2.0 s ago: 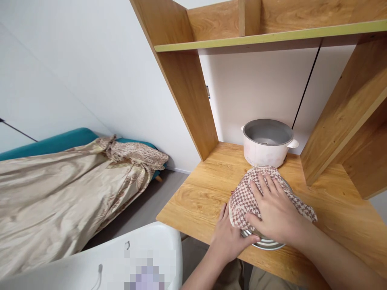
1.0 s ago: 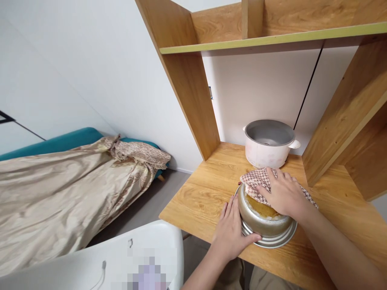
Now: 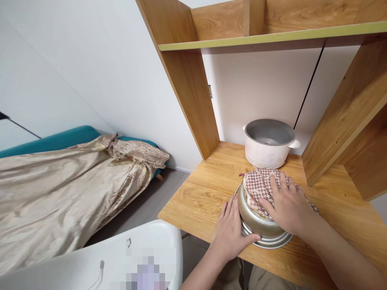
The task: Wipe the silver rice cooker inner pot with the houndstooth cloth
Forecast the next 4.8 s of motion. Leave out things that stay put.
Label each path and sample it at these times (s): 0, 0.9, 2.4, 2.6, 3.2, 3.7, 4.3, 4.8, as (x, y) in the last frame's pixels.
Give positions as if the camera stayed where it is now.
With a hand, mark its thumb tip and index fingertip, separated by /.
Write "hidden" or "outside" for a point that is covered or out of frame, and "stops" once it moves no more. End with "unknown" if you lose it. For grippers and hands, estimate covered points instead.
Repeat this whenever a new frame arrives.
right hand: (263, 197)/(272, 176) (251, 194)/(258, 171) (264, 192)/(270, 173) (263, 195)/(269, 174) (246, 204)/(254, 178) (251, 192)/(258, 170) (260, 191)/(264, 170) (253, 199)/(261, 177)

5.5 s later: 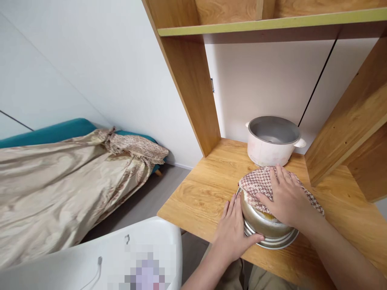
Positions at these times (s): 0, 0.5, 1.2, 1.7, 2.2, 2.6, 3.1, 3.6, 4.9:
brown and white houndstooth cloth: (273, 189) (272, 197) (272, 183) (278, 185) (271, 199) (266, 196) (273, 187) (275, 184) (281, 202)
left hand: (261, 236)/(242, 194) (263, 239)/(247, 196) (264, 240)/(243, 194) (263, 241)/(242, 194) (263, 239)/(248, 197) (262, 239)/(250, 198) (263, 238)/(242, 194) stops
right hand: (258, 193)/(272, 168) (257, 208)/(268, 180) (262, 185)/(269, 168) (275, 186)/(288, 185) (252, 213)/(263, 184) (250, 210)/(255, 178) (258, 189)/(264, 167) (266, 179)/(276, 173) (268, 212)/(284, 196)

